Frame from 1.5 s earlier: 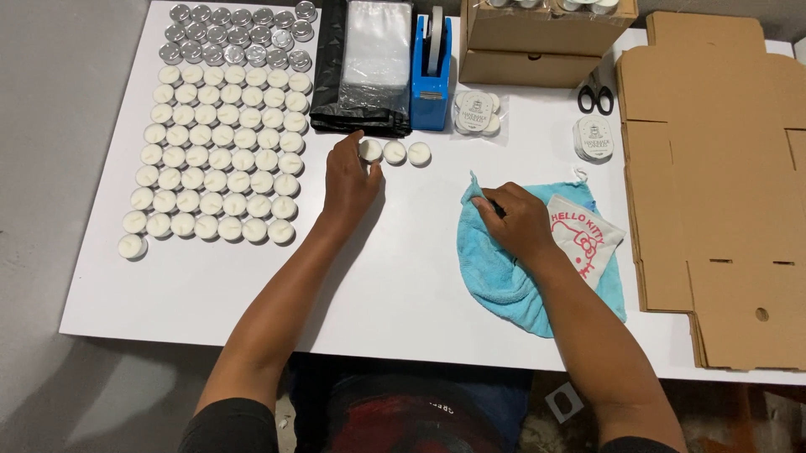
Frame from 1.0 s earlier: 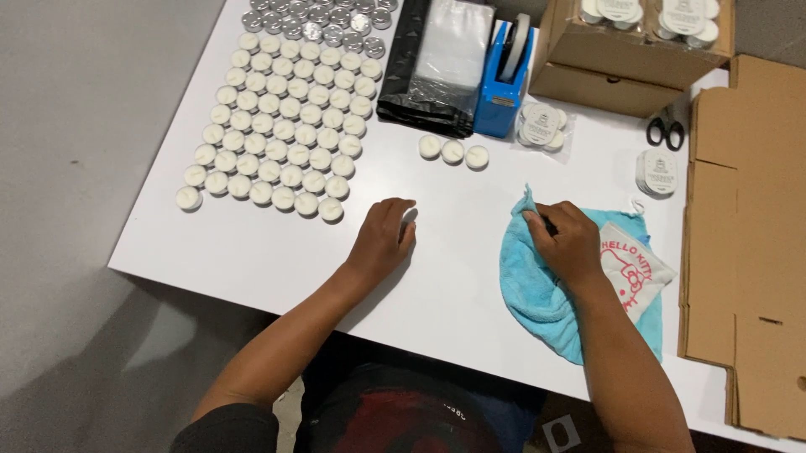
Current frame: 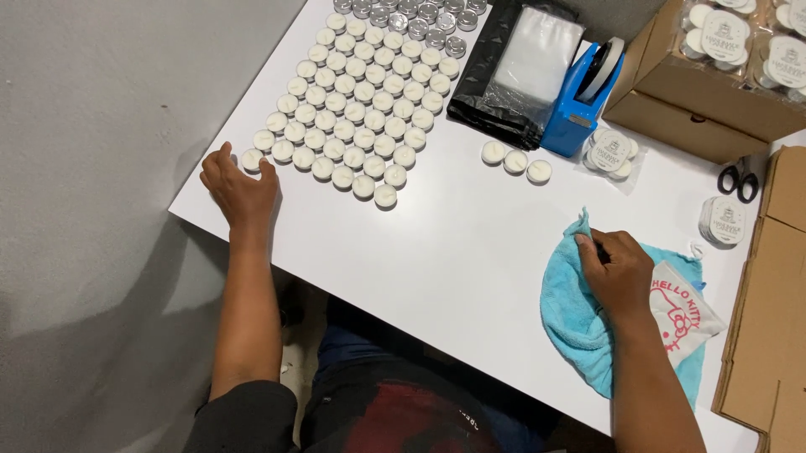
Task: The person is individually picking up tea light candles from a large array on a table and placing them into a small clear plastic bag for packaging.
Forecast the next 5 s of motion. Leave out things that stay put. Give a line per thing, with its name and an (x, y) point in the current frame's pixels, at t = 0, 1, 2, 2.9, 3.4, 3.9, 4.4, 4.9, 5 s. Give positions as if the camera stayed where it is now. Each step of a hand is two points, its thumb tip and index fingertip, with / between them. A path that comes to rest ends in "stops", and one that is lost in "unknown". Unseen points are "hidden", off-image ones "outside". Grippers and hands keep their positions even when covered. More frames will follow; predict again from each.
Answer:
white tea light candle: (252, 160) (366, 136) (517, 216) (521, 229) (523, 236) (530, 237) (533, 232) (530, 248) (529, 251)
left hand: (262, 168)/(231, 151) (373, 149)/(362, 117) (516, 230)/(524, 202) (523, 252)/(535, 230) (522, 251)/(533, 221) (531, 247)/(542, 230) (534, 239)/(535, 221) (528, 253)/(536, 243) (526, 258)/(534, 245)
right hand: (583, 236)/(587, 234) (581, 236)/(588, 231) (568, 238)/(570, 228) (544, 253)/(538, 238) (549, 246)/(541, 230) (549, 245)/(547, 232) (545, 249)/(547, 243) (554, 250)/(548, 237) (559, 248)/(549, 234)

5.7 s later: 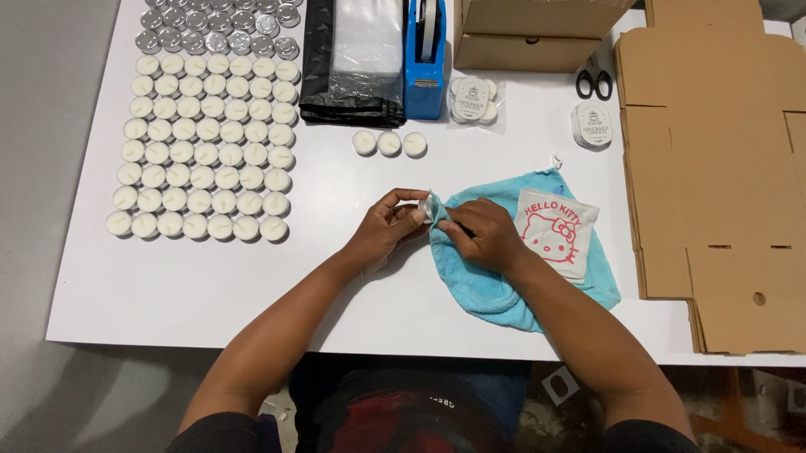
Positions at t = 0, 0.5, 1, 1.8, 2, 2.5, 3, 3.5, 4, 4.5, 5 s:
white tea light candle: (424, 210) (426, 210) (432, 223) (427, 204) (399, 189) (334, 151) (335, 139) stops
left hand: (423, 215)/(426, 195) (432, 218)/(429, 197) (437, 229)/(442, 210) (430, 219)/(425, 194) (404, 201)/(394, 175) (335, 164)/(323, 133) (337, 153)/(323, 121) (339, 160)/(322, 129) (343, 186)/(339, 162) (347, 183)/(351, 171) (334, 126)/(339, 95)
right hand: (438, 223)/(439, 216) (438, 229)/(438, 221) (442, 218)/(431, 205) (436, 230)/(440, 225) (446, 218)/(447, 216) (454, 205)/(457, 203) (453, 206)/(458, 205) (463, 197)/(467, 195) (468, 195)/(476, 187) stops

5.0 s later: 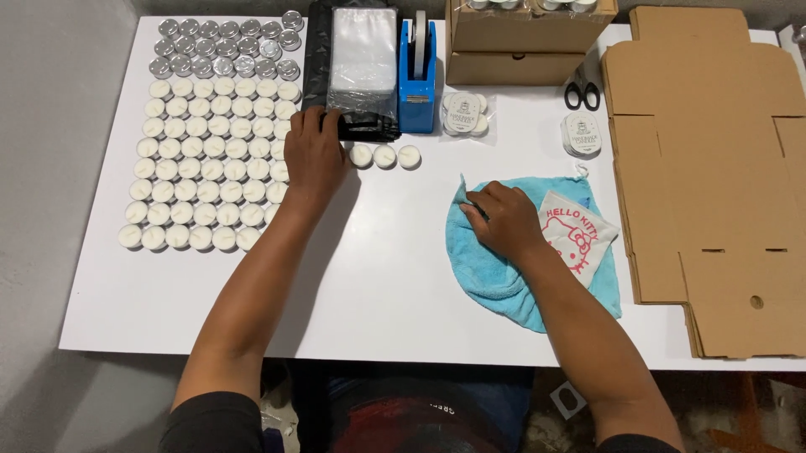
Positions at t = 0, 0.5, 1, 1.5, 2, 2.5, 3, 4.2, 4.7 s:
small clear plastic bag: hidden hidden hidden hidden (360, 87) (375, 163) (384, 226) stops
left hand: (332, 142)/(335, 113) (341, 110)/(345, 104) (344, 109)/(346, 114) (336, 107)/(345, 108) (331, 116)/(340, 117) (353, 165)/(354, 165) (437, 263)/(416, 257) (374, 207)/(375, 195) (371, 201)/(365, 194)
right hand: (463, 206)/(468, 198) (465, 208)/(467, 198) (464, 207)/(468, 197) (465, 207)/(468, 196) (464, 206)/(467, 197) (463, 206)/(467, 197) (461, 206)/(466, 197) (454, 204)/(459, 190) (413, 171)/(419, 143)

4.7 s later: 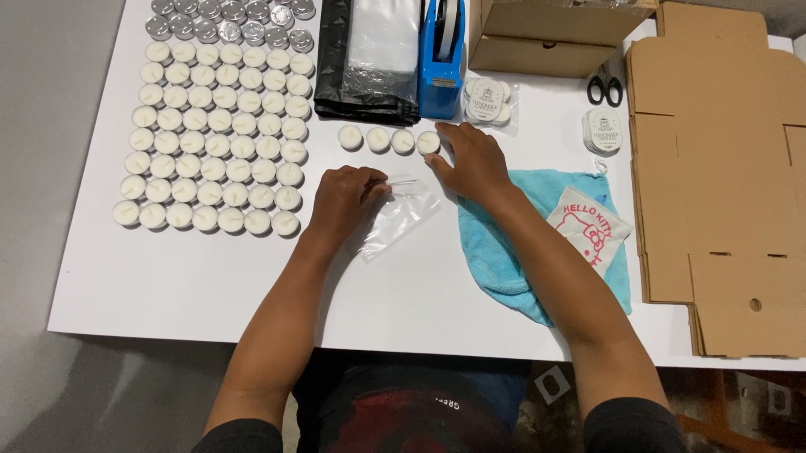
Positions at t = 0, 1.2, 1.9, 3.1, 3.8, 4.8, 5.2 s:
white tea light candle: (403, 142) (403, 142) (403, 142) (439, 172) (428, 197) (404, 204) (404, 204)
white tea light candle: (428, 143) (427, 205) (418, 222) (410, 211) (416, 219) (402, 229) (402, 229)
left hand: (389, 186)/(383, 178) (396, 187)/(401, 182) (402, 201)/(407, 193) (388, 189)/(395, 181) (402, 196)/(408, 188) (389, 200)/(398, 194) (380, 200)/(390, 196)
right hand: (433, 157)/(440, 128) (435, 218)/(427, 185) (438, 191)/(435, 176) (442, 187)/(445, 160) (434, 212)/(432, 177) (421, 174)/(417, 159) (379, 161)/(379, 128)

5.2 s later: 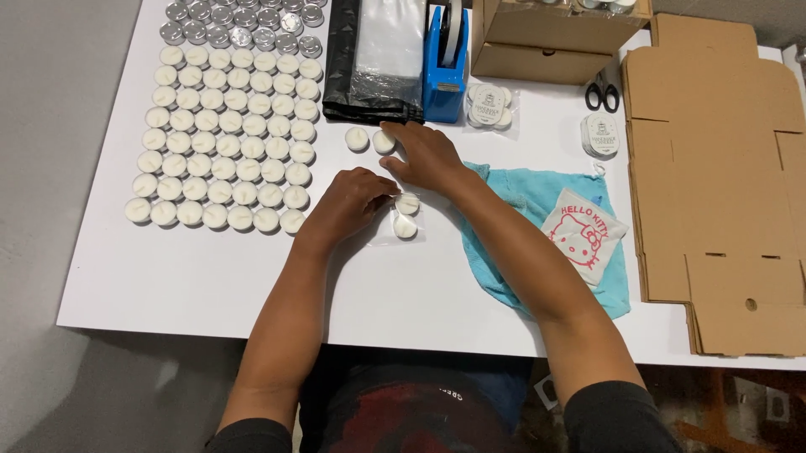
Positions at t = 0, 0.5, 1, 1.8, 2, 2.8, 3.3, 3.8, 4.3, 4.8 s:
white tea light candle: (356, 140) (356, 140) (356, 140) (356, 140) (356, 140) (356, 140) (356, 140) (356, 140) (359, 143) (444, 185)
white tea light candle: (384, 142) (404, 152) (439, 198) (433, 213) (435, 214) (426, 219) (417, 222) stops
left hand: (387, 199)/(397, 195) (393, 194)/(399, 188) (401, 190)/(404, 179) (397, 232)/(392, 186) (398, 232)/(394, 189) (399, 232)/(393, 189) (394, 234)/(390, 192) (394, 236)/(391, 196) (388, 239)/(386, 197) (395, 238)/(392, 195)
right hand: (386, 161)/(386, 130) (409, 166)/(406, 139) (445, 214)/(444, 188) (439, 228)/(436, 198) (435, 230)/(434, 201) (436, 232)/(432, 202) (442, 196)/(442, 184) (379, 161)/(376, 135) (361, 157)/(359, 130) (447, 201)/(447, 173)

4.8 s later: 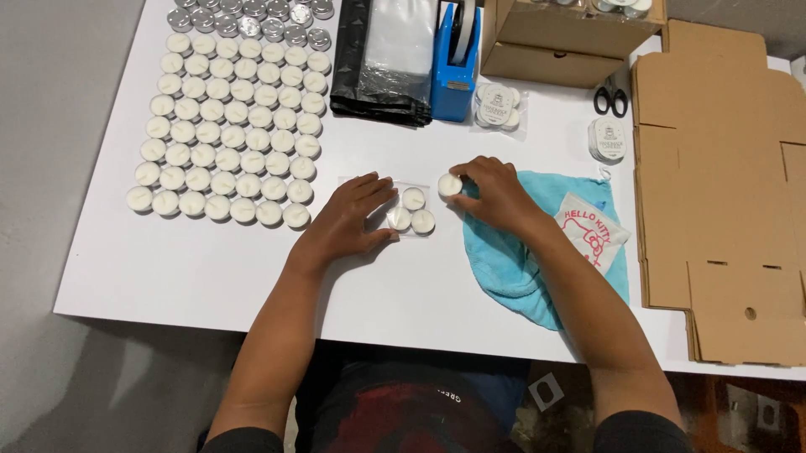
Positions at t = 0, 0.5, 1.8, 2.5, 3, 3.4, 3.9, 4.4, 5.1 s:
white tea light candle: (450, 185) (437, 199) (419, 193) (417, 199) (427, 199) (429, 201) (426, 202) (425, 204) (409, 205)
white tea light candle: (413, 199) (413, 199) (413, 199) (398, 204) (405, 203) (411, 202) (404, 203) (404, 204) (391, 216)
white tea light candle: (399, 219) (399, 219) (399, 219) (393, 221) (398, 222) (401, 222) (396, 224) (393, 224) (389, 232)
small clear plastic bag: (393, 208) (400, 207) (398, 206) (410, 212) (420, 212) stops
left hand: (399, 236)/(397, 192) (404, 236)/(402, 194) (399, 235)/(391, 186) (416, 242)/(408, 190) (412, 240)/(405, 192) (421, 238)/(417, 191) (411, 241)/(405, 191) (415, 242)/(408, 192) (406, 235)/(389, 200)
right hand: (452, 201)/(453, 173) (444, 215)/(442, 187) (448, 216)/(446, 199) (441, 223)/(441, 204) (442, 225)/(444, 210) (445, 226)/(446, 209) (438, 225)/(445, 215) (436, 228)/(441, 210) (602, 129)/(630, 127)

